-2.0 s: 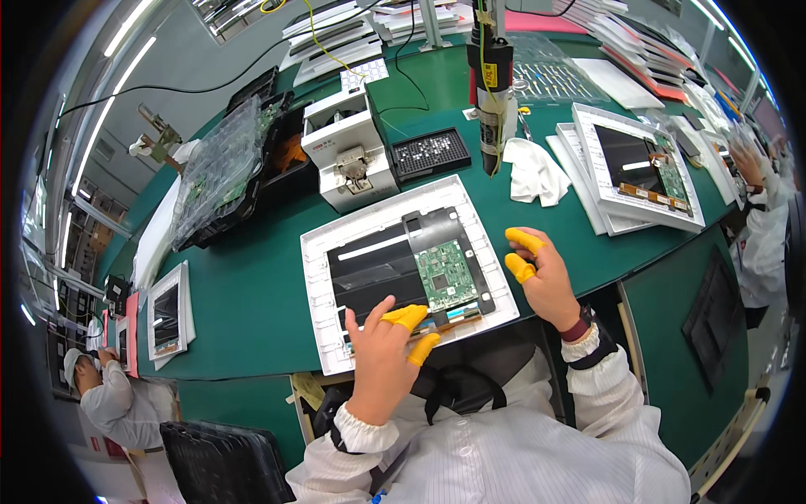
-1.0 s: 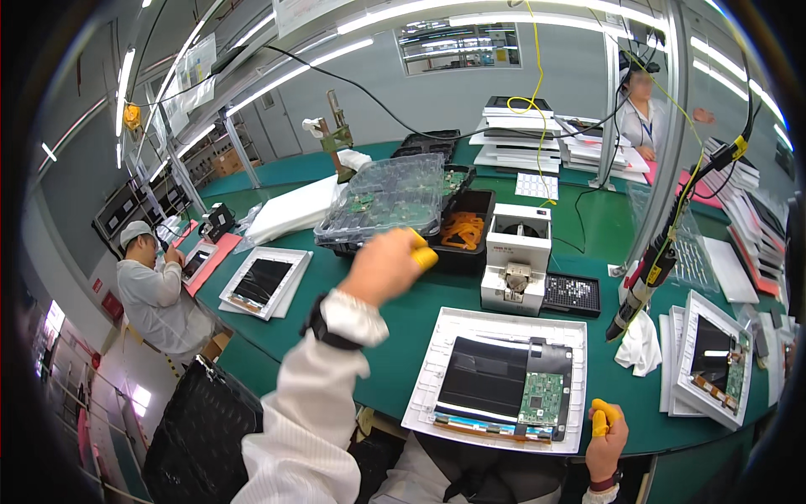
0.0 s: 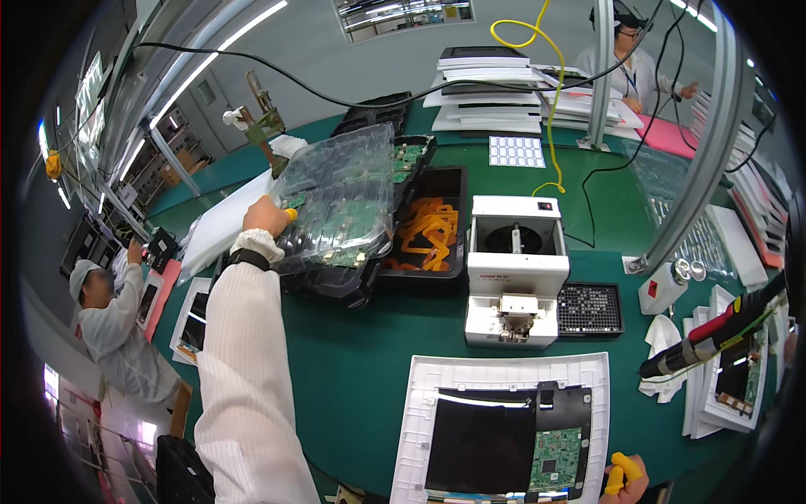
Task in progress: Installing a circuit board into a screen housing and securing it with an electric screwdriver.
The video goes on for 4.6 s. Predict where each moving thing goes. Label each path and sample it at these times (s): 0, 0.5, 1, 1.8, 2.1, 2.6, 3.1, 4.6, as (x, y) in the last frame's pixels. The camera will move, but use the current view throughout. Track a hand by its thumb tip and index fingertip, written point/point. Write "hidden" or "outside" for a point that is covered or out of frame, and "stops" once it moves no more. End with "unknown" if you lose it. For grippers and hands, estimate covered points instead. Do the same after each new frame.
small green circuit board: (293, 202) (547, 448) outside outside (585, 433) (578, 365) stops
left hand: (292, 213)/(272, 210) (525, 463)/(555, 420) outside outside (561, 455)/(575, 439) (565, 381)/(569, 367) (561, 380)/(567, 366) (559, 380)/(562, 373)
right hand: (618, 466)/(616, 457) (604, 482)/(604, 471) outside outside (621, 469)/(615, 463) (630, 446)/(630, 440) stops

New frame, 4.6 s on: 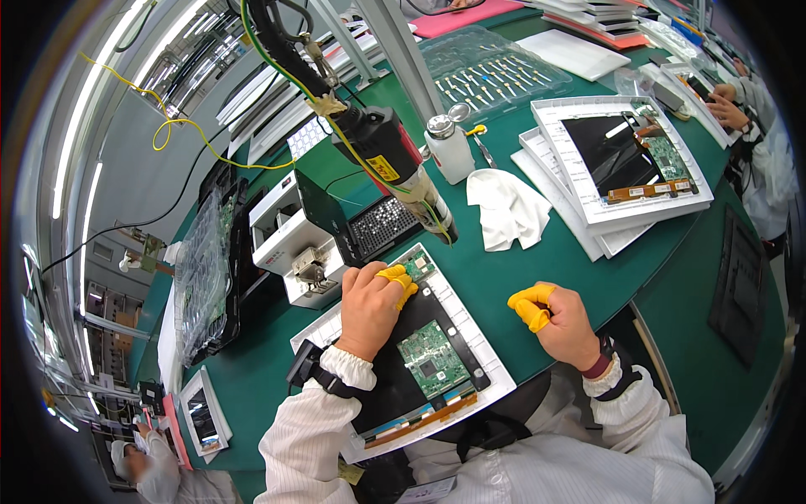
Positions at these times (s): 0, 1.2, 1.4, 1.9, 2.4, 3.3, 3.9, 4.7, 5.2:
black and red electric screwdriver: (397, 170) (404, 166) (368, 143) (349, 117) (361, 132) (355, 139) (373, 176) (366, 180) (363, 180)
left hand: (404, 290)/(401, 284) (426, 309)/(414, 288) (424, 313)/(415, 291) (424, 317)/(418, 291) (431, 320)/(419, 289) (428, 316)/(415, 290) stops
right hand: (520, 308)/(518, 304) (408, 205)/(404, 174) (373, 171)/(365, 143) (353, 118)/(348, 114) (361, 131)/(356, 130) (356, 132)/(350, 135) (371, 179)/(368, 175) (362, 183)/(358, 180) (360, 183)/(358, 180)

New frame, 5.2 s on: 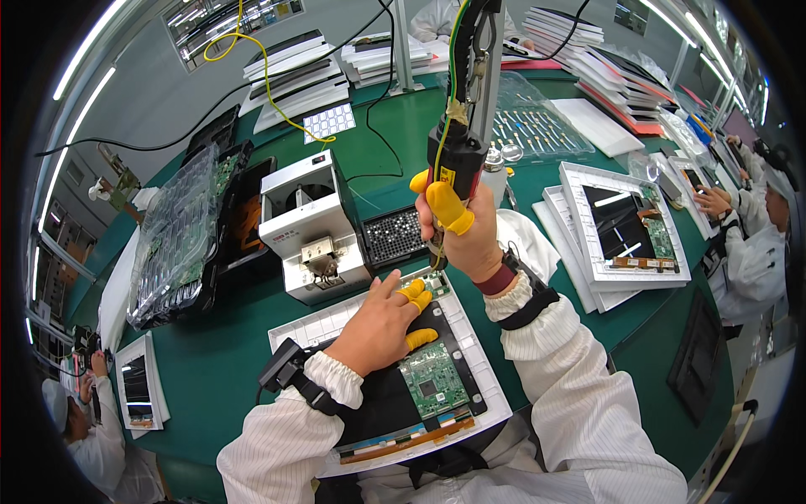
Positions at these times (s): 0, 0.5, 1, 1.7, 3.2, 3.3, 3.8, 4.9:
black and red electric screwdriver: (451, 186) (445, 189) (446, 186) (431, 184) (423, 145) (422, 146) (411, 146) (480, 203)
right hand: (429, 187)/(416, 183) (422, 193)/(414, 188) (423, 194)/(414, 187) (421, 191)/(414, 187) (401, 152)/(401, 146) (399, 154)/(402, 150) (376, 162)/(396, 155) (451, 215)/(439, 204)

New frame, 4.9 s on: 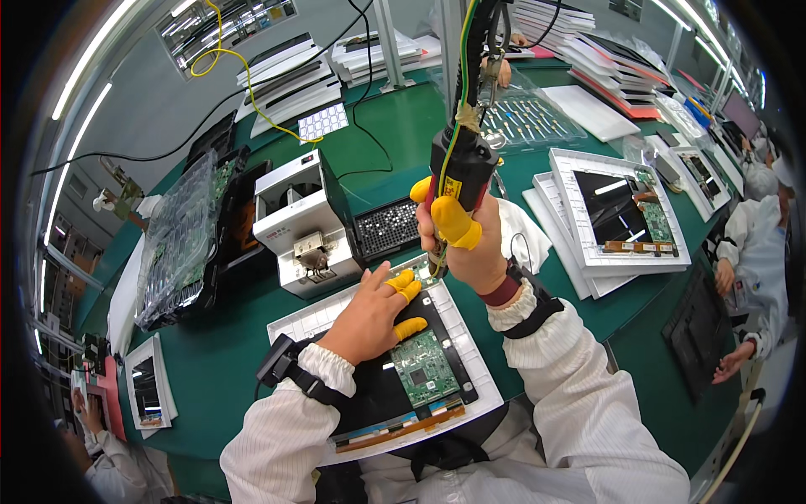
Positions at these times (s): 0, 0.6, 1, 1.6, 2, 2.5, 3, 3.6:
black and red electric screwdriver: (456, 192) (446, 197) (441, 202) (431, 201) (426, 202) (435, 202) (431, 122) (410, 137)
right hand: (427, 204)/(418, 194) (418, 208)/(412, 196) (409, 220)/(412, 211) (430, 206)/(407, 199) (409, 218)/(400, 204) (416, 215)/(410, 209) (405, 123)/(402, 119) (388, 144)/(386, 137)

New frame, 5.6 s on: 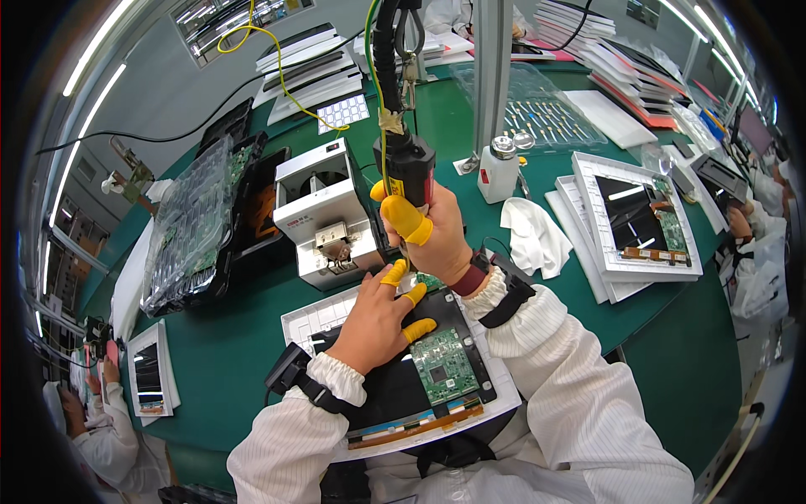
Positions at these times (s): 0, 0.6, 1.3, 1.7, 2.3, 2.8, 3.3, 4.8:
black and red electric screwdriver: (408, 189) (406, 188) (405, 185) (409, 184) (446, 124) (440, 130) (436, 135) (446, 197)
left hand: (429, 325)/(410, 303) (430, 325)/(412, 303) (428, 326)/(416, 298) (429, 325)/(417, 294) (430, 325)/(421, 291) (432, 326)/(423, 292) (431, 327)/(422, 293) (425, 324)/(411, 290)
right hand: (377, 205)/(379, 193) (381, 204)/(385, 198) (399, 191)/(380, 189) (387, 202)/(385, 197) (419, 134)/(403, 126) unknown

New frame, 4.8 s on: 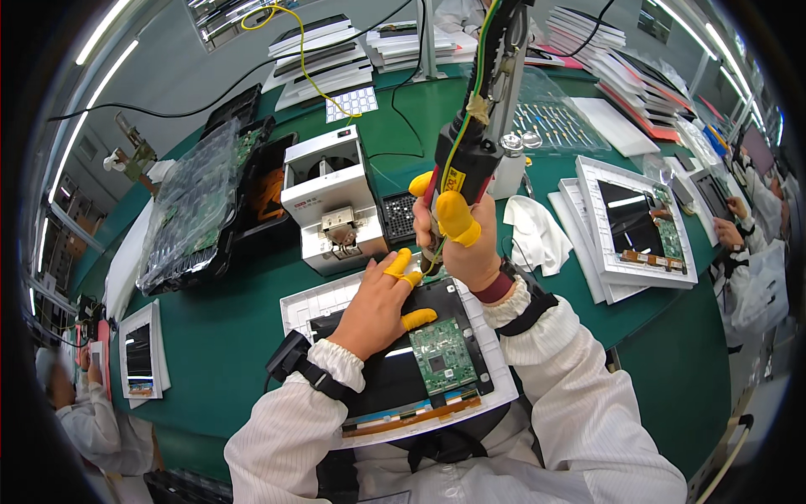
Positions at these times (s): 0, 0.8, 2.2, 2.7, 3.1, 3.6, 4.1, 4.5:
black and red electric screwdriver: (458, 186) (430, 200) (406, 196) (414, 184) (490, 131) (508, 139) (481, 145) (481, 145)
left hand: (425, 314)/(413, 280) (422, 313)/(420, 275) (426, 318)/(415, 276) (422, 319)/(415, 274) (420, 316)/(417, 267) (413, 315)/(415, 277) (299, 315)/(282, 284) (254, 331)/(249, 318)
right hand: (436, 195)/(419, 188) (398, 220)/(403, 211) (379, 237)/(395, 195) (398, 210)/(406, 188) (487, 145)/(486, 134) (495, 165)/(510, 145) (536, 294)/(547, 266) (516, 328)/(511, 318)

